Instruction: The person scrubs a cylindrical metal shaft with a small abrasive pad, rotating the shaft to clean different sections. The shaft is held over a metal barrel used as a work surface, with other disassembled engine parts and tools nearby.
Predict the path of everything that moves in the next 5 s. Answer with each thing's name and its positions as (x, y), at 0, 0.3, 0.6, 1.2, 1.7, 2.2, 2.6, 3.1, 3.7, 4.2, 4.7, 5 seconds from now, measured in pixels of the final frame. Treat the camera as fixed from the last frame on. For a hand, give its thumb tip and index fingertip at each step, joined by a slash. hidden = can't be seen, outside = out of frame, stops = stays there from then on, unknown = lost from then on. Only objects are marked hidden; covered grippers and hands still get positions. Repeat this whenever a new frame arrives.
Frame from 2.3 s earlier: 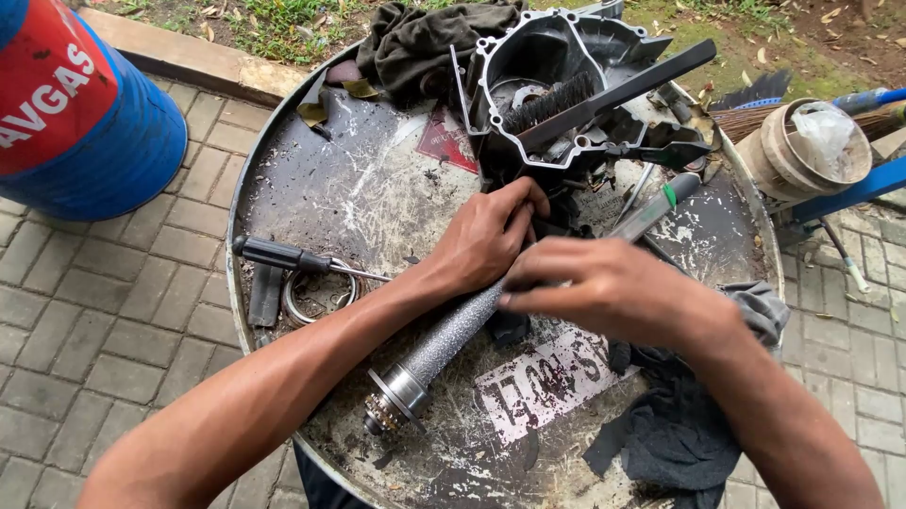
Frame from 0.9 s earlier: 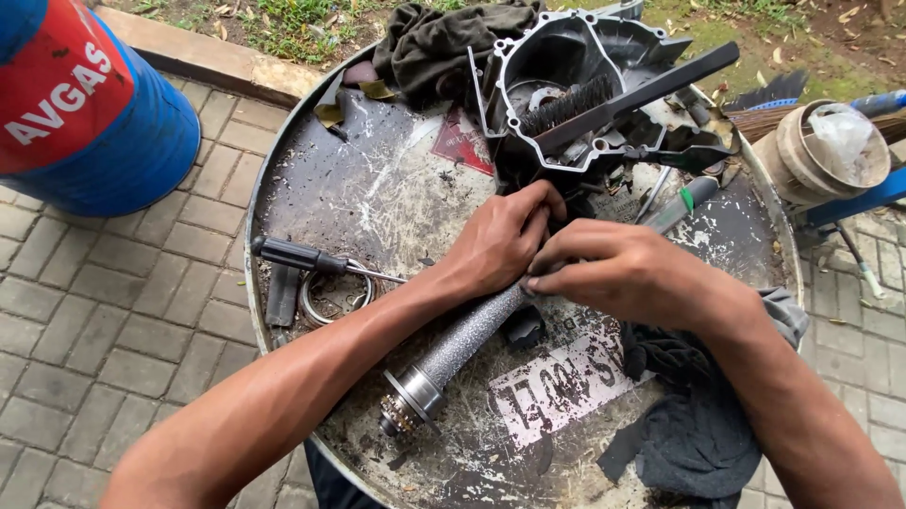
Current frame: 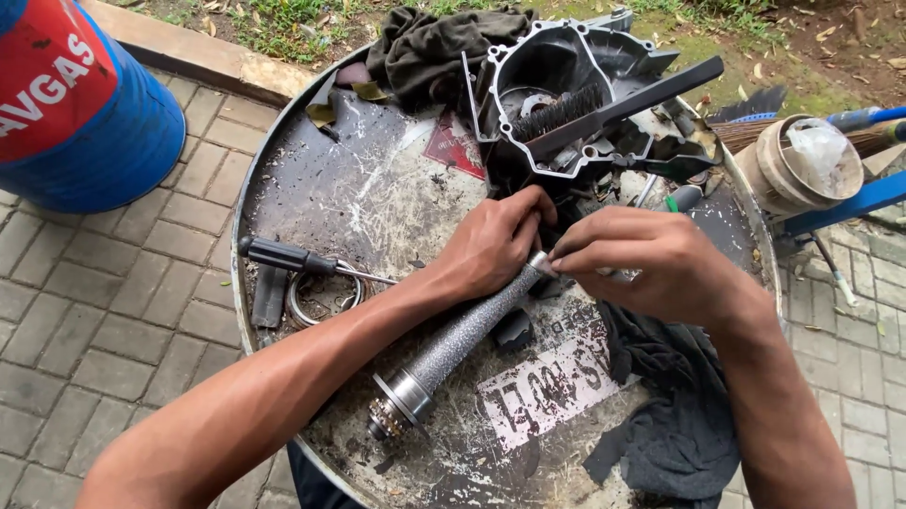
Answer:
small abrasive pad: (548, 267) (537, 286) (535, 287) (531, 293) (523, 297) (513, 310) (515, 308) (512, 313) (516, 298) (531, 282) (514, 306) (501, 328)
right hand: (561, 281)/(556, 270) (553, 294)/(540, 292) (552, 300)/(537, 293) (548, 314)/(533, 303) (533, 314)/(525, 307) (521, 318)/(540, 332) (521, 318)/(537, 329) (520, 321)/(538, 337) (528, 304)/(535, 317) (545, 287)/(554, 294) (531, 317)/(538, 324) (515, 331)/(515, 345)

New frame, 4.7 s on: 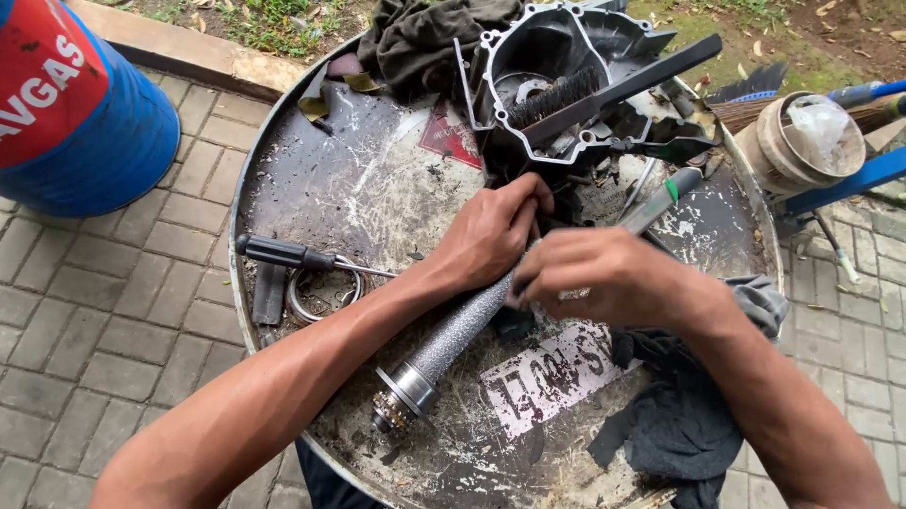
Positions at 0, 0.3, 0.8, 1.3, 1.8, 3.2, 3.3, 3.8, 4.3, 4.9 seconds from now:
small abrasive pad: (515, 296) (503, 318) (534, 270) (531, 289) (549, 251) (533, 261) (525, 275) (532, 256) (530, 265) (528, 270)
right hand: (533, 306)/(539, 313) (517, 321)/(517, 335) (553, 281)/(541, 284) (544, 312)/(540, 312) (553, 285)/(553, 291) (541, 281)/(541, 289) (533, 301)/(535, 310) (539, 279)/(540, 287) (536, 283)/(539, 291) (535, 298)/(532, 307)

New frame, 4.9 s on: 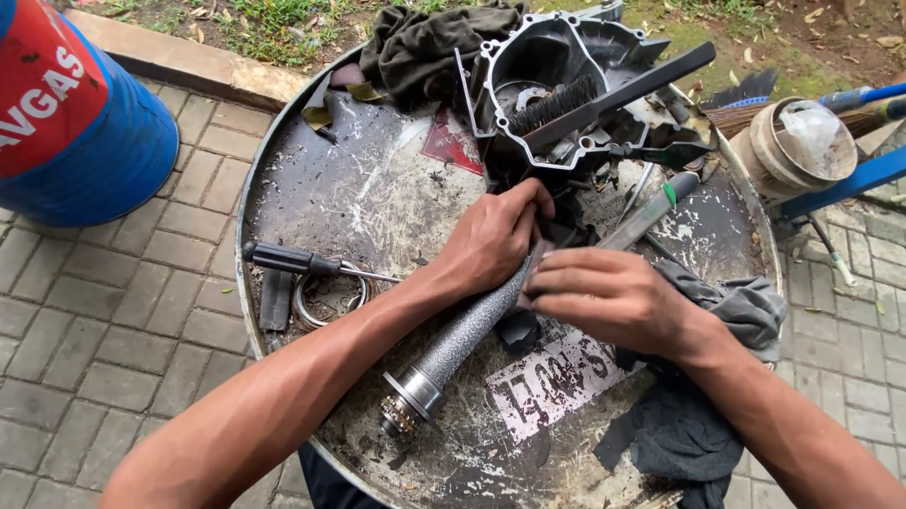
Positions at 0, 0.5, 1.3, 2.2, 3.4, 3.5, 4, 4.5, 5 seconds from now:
small abrasive pad: (532, 276) (533, 286) (540, 260) (550, 263) (535, 265) (540, 262) (535, 262) (515, 298) (527, 274)
right hand: (539, 303)/(537, 312) (549, 308)/(538, 322) (563, 272)/(536, 282) (554, 267)/(549, 262) (545, 282)/(537, 276) (547, 274)/(541, 265) (546, 279)/(535, 281) (524, 309)/(515, 316) (540, 289)/(527, 293)

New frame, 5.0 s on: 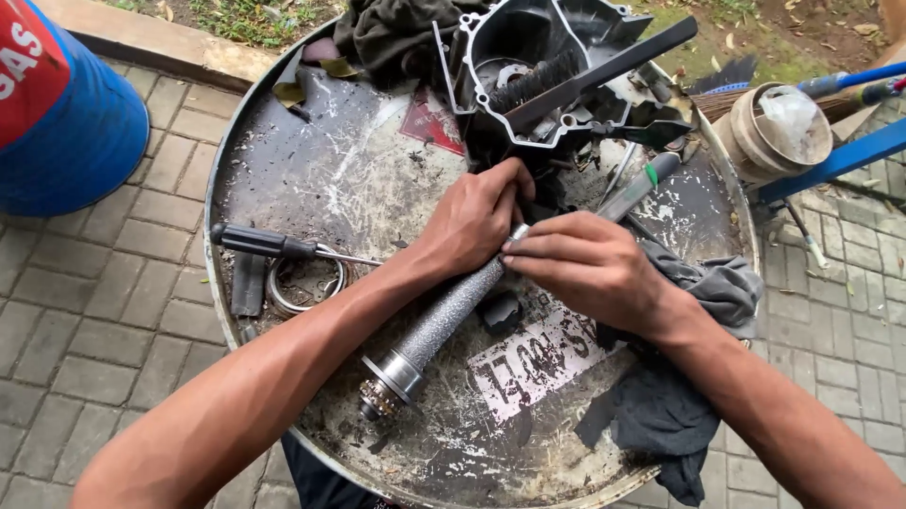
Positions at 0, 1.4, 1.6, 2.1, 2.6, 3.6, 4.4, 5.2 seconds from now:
small abrasive pad: (508, 254) (515, 255) (525, 253) (511, 274) (533, 231) (516, 253) (520, 268) (517, 250)
right hand: (521, 269)/(508, 274) (522, 262)/(529, 249) (542, 273)/(526, 245) (519, 294)/(503, 273) (540, 243)/(524, 220) (519, 264)/(509, 258) stops

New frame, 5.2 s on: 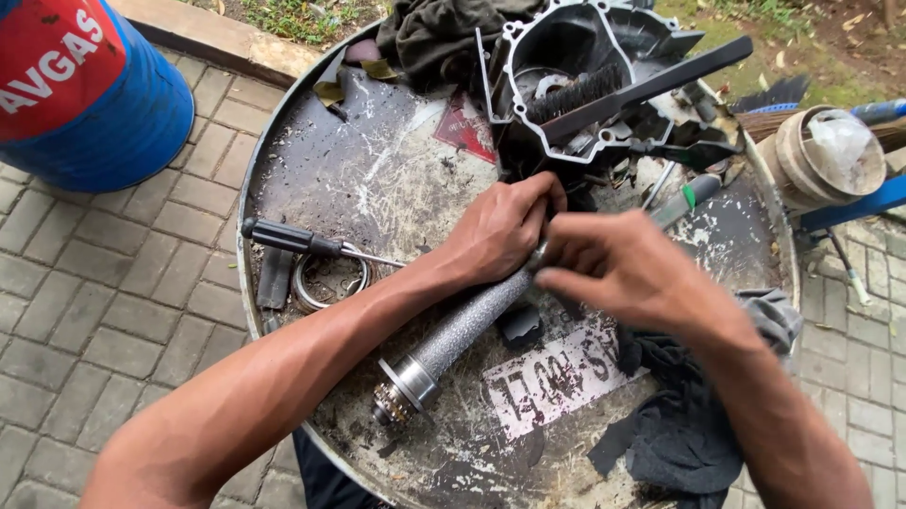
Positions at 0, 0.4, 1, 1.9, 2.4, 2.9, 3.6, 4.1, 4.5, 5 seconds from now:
textured metal shaft with geared end: (454, 334) (457, 332) (457, 332) (457, 325) (464, 333) (467, 329) (474, 331) stops
small abrasive pad: (542, 263) (518, 286) (525, 281) (502, 301) (482, 312) (447, 348) (449, 365) (439, 378) (435, 388) (467, 363)
left hand: (546, 199)/(559, 214) (544, 204)/(559, 215) (548, 196)/(560, 213) (543, 197)/(560, 211) (550, 196)/(562, 216) (545, 200)/(560, 205) (570, 207)/(566, 207) stops
right hand: (542, 282)/(534, 274) (530, 293)/(524, 288) (541, 295)/(529, 277) (531, 303)/(497, 298) (507, 318)/(478, 306) (487, 351)/(450, 337) (477, 367)/(447, 353) (457, 384)/(430, 378) (443, 423)/(434, 393) (459, 380)/(461, 357)

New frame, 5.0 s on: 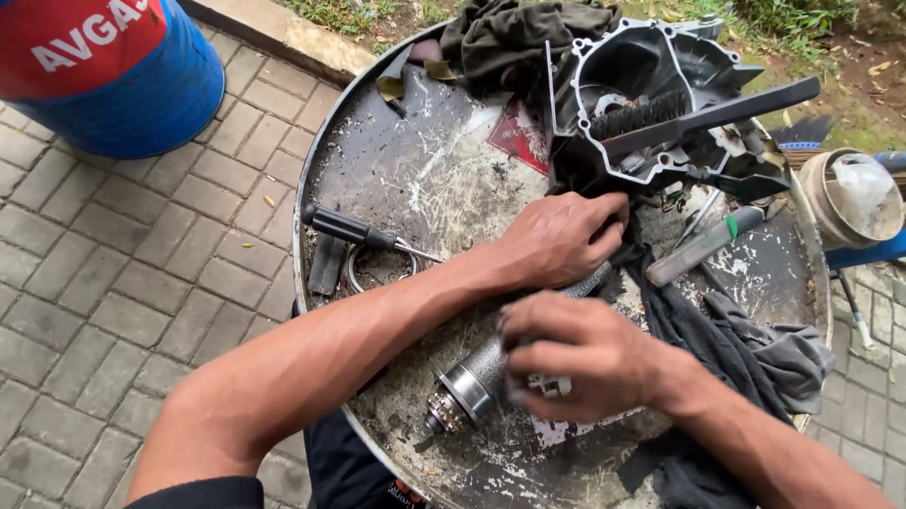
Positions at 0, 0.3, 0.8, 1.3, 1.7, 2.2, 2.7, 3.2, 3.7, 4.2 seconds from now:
small abrasive pad: (515, 372) (513, 366) (481, 367) (502, 349) (479, 377) (495, 350) (491, 370) (492, 360) (497, 366) (500, 367)
right hand: (506, 388)/(510, 365) (507, 389)/(515, 363) (506, 380)/(480, 370) (509, 359)/(495, 330) (486, 407)/(471, 369) (519, 363)/(492, 335) (504, 378)/(481, 360) (494, 375)/(481, 351) (503, 386)/(513, 364) (504, 381)/(505, 372)

